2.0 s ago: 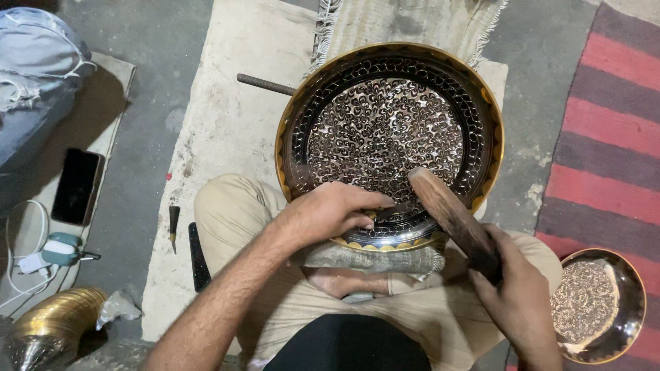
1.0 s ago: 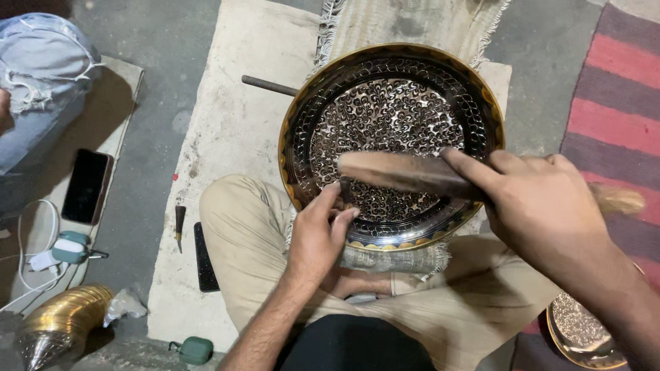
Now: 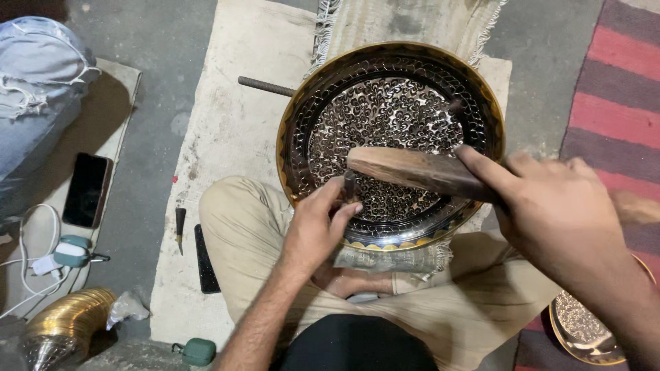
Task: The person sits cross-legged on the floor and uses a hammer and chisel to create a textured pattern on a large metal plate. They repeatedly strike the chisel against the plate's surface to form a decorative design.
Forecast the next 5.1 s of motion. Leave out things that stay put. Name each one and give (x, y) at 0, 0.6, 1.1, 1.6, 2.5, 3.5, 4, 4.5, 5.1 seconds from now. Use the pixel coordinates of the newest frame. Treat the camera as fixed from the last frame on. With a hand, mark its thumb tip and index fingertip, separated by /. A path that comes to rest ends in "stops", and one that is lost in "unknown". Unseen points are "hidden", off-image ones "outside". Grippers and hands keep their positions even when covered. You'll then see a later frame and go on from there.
wooden stick mallet: (474, 182) (498, 246) (467, 194) (466, 174) (543, 177) (546, 285) (518, 300) (511, 286) (483, 217)
slim chisel with yellow band: (349, 191) (380, 210) (367, 191) (300, 183) (397, 196) (420, 229) (421, 243) (418, 219) (400, 200)
left hand: (359, 204)/(347, 179) (370, 224)/(389, 201) (359, 210)/(363, 183) (321, 200)/(309, 182) (400, 222)/(398, 190) (406, 244)/(429, 222) (403, 253)/(430, 239) (404, 233)/(422, 211) (394, 221)/(398, 196)
right hand: (513, 203)/(478, 156) (459, 267)/(498, 232) (478, 240)/(486, 179) (478, 217)/(498, 160) (505, 228)/(533, 193) (497, 301)/(523, 290) (483, 310)/(519, 290) (466, 305)/(505, 283) (508, 262)/(514, 219)

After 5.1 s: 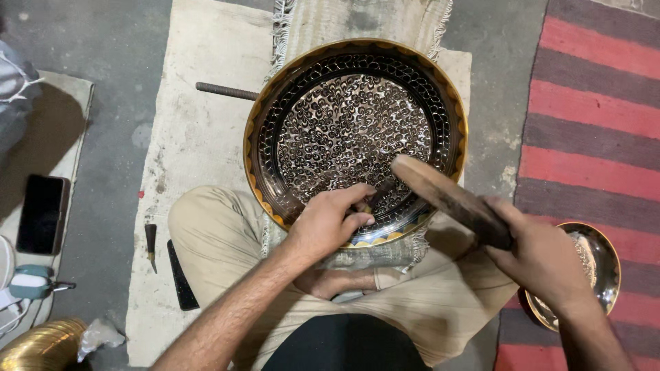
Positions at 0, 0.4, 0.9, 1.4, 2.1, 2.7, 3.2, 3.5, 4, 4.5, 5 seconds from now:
wooden stick mallet: (457, 205) (468, 206) (456, 275) (447, 289) (464, 240) (448, 232) (456, 300) (461, 292) (444, 268) (450, 235) (483, 287)
slim chisel with yellow band: (376, 196) (377, 202) (391, 234) (389, 240) (383, 216) (374, 212) (386, 244) (384, 229) (384, 226) (371, 204) (378, 231)
left hand: (373, 217)/(374, 192) (373, 225)/(377, 199) (370, 246)/(391, 232) (367, 250)/(388, 237) (368, 234)/(380, 210) (367, 233)/(374, 206) (366, 252)/(387, 240) (367, 243)/(386, 226) (367, 236)/(385, 221) (360, 226)/(365, 204) (356, 247)/(377, 229)
right hand: (484, 246)/(486, 204) (482, 250)/(491, 209) (454, 306)/(477, 277) (446, 317)/(469, 291) (448, 275)/(470, 243) (470, 275)/(478, 229) (433, 314)/(456, 294) (434, 314)/(459, 301) (434, 299)/(460, 275) (462, 279)/(475, 237) (438, 308)/(463, 290)

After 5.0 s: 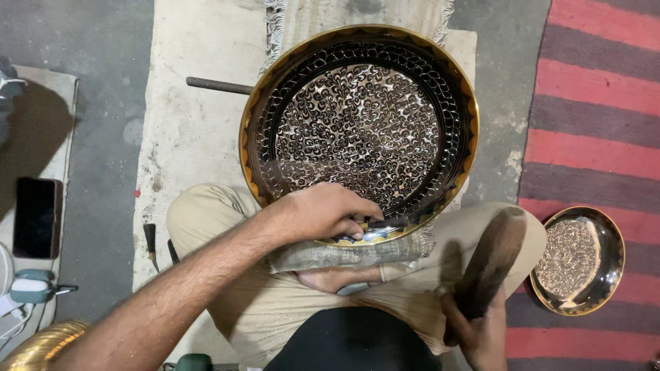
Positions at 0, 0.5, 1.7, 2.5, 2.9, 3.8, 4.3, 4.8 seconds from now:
wooden stick mallet: (487, 273) (462, 282) (444, 235) (430, 261) (423, 247) (416, 268) (459, 257) (428, 208)
slim chisel with yellow band: (382, 222) (382, 218) (374, 209) (378, 219) (370, 212) (365, 226) (364, 212) (345, 189)
left hand: (360, 238)/(381, 219) (361, 235)/(380, 217) (359, 226)/(370, 203) (356, 232)/(373, 216) (355, 224)/(368, 206) (346, 236)/(364, 224) (346, 228)/(361, 208) (335, 211)/(337, 189)
right hand: (442, 295)/(467, 276) (436, 300)/(462, 282) (448, 275)/(465, 238) (416, 298)/(444, 270) (426, 285)/(449, 252) (414, 302)/(437, 272) (416, 280)/(442, 260) (448, 253)/(457, 199)

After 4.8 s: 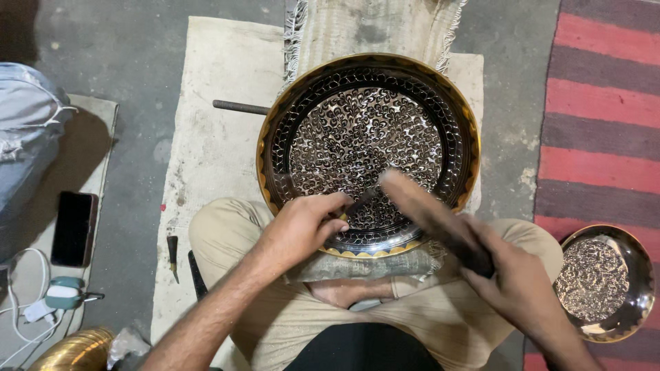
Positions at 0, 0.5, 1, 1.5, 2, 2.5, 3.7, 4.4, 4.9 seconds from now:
wooden stick mallet: (440, 225) (393, 163) (430, 196) (539, 255) (530, 252) (524, 252) (467, 210) (515, 259) (456, 252)
slim chisel with yellow band: (357, 204) (316, 200) (198, 225) (147, 294) (157, 270) hidden (166, 283) stops
thick dark-handled chisel: (173, 256) (173, 256) (173, 256) (173, 256) (173, 256) (171, 245) (209, 210) (379, 218) (387, 220)
left hand: (347, 226)/(349, 204) (328, 217)/(312, 204) (233, 227)/(217, 222) (168, 284)/(151, 284) (170, 246)/(144, 230) (176, 232)/(162, 221) (221, 216)/(211, 200) (366, 241)/(381, 210) (367, 241)/(389, 212)
right hand: (463, 271)/(469, 215) (439, 209)/(413, 136) (472, 238)/(464, 175) (499, 277)/(511, 266) (493, 268)/(506, 264) (489, 268)/(502, 265) (435, 235)/(463, 221) (462, 284)/(493, 257) (446, 294)/(473, 260)

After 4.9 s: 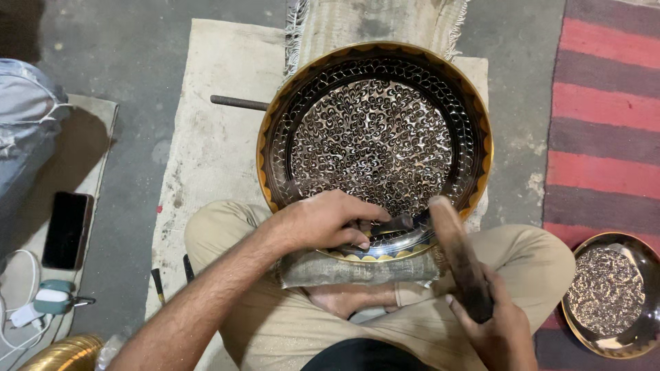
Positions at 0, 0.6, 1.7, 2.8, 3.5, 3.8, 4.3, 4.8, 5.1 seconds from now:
wooden stick mallet: (461, 261) (450, 260) (463, 269) (486, 246) (454, 175) (423, 173) (413, 176) (428, 176) (452, 175)
thick dark-handled chisel: (390, 225) (388, 226) (387, 228) (325, 204) (330, 222) (332, 213) stops
left hand: (369, 247)/(391, 217) (368, 247)/(390, 219) (371, 247)/(391, 221) (346, 224)/(331, 209) (352, 225)/(331, 205) (350, 226)/(332, 209) (351, 226)/(334, 207) (352, 228)/(334, 202) (353, 230)/(335, 209)
right hand: (451, 305)/(479, 269) (458, 300)/(477, 262) (461, 307)/(484, 270) (475, 290)/(504, 249) (502, 186)/(440, 141) (476, 196)/(436, 133) (470, 205)/(431, 140) (480, 199)/(445, 141) (522, 182)/(465, 141)

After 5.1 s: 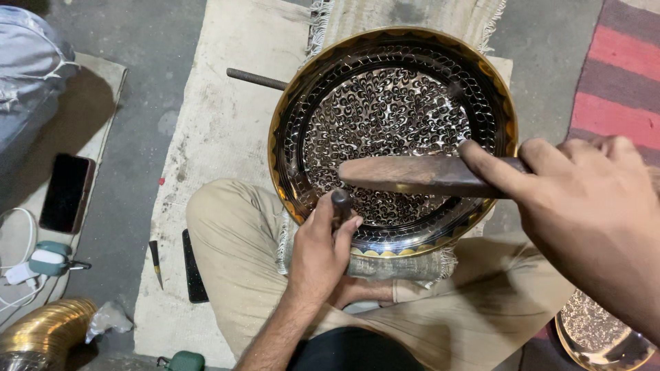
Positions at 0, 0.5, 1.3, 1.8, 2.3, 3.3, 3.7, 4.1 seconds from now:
wooden stick mallet: (464, 177) (446, 172) (432, 162) (433, 184) (449, 178) (453, 180) (505, 258) (499, 263)
thick dark-handled chisel: (341, 204) (327, 209) (340, 211) (342, 217) (342, 211) (335, 215) (396, 220) (402, 217)
left hand: (355, 222)/(340, 199) (353, 219)/(330, 200) (359, 224)/(336, 201) (358, 223)/(336, 209) (359, 225)/(339, 203) (360, 223)/(339, 210) (382, 239)/(397, 207) (381, 238)/(401, 208)
right hand: (534, 192)/(481, 143) (520, 189)/(472, 138) (494, 194)/(465, 124) (490, 207)/(455, 146) (508, 195)/(468, 148) (534, 191)/(480, 144) (480, 304)/(497, 277) (465, 298)/(494, 281)

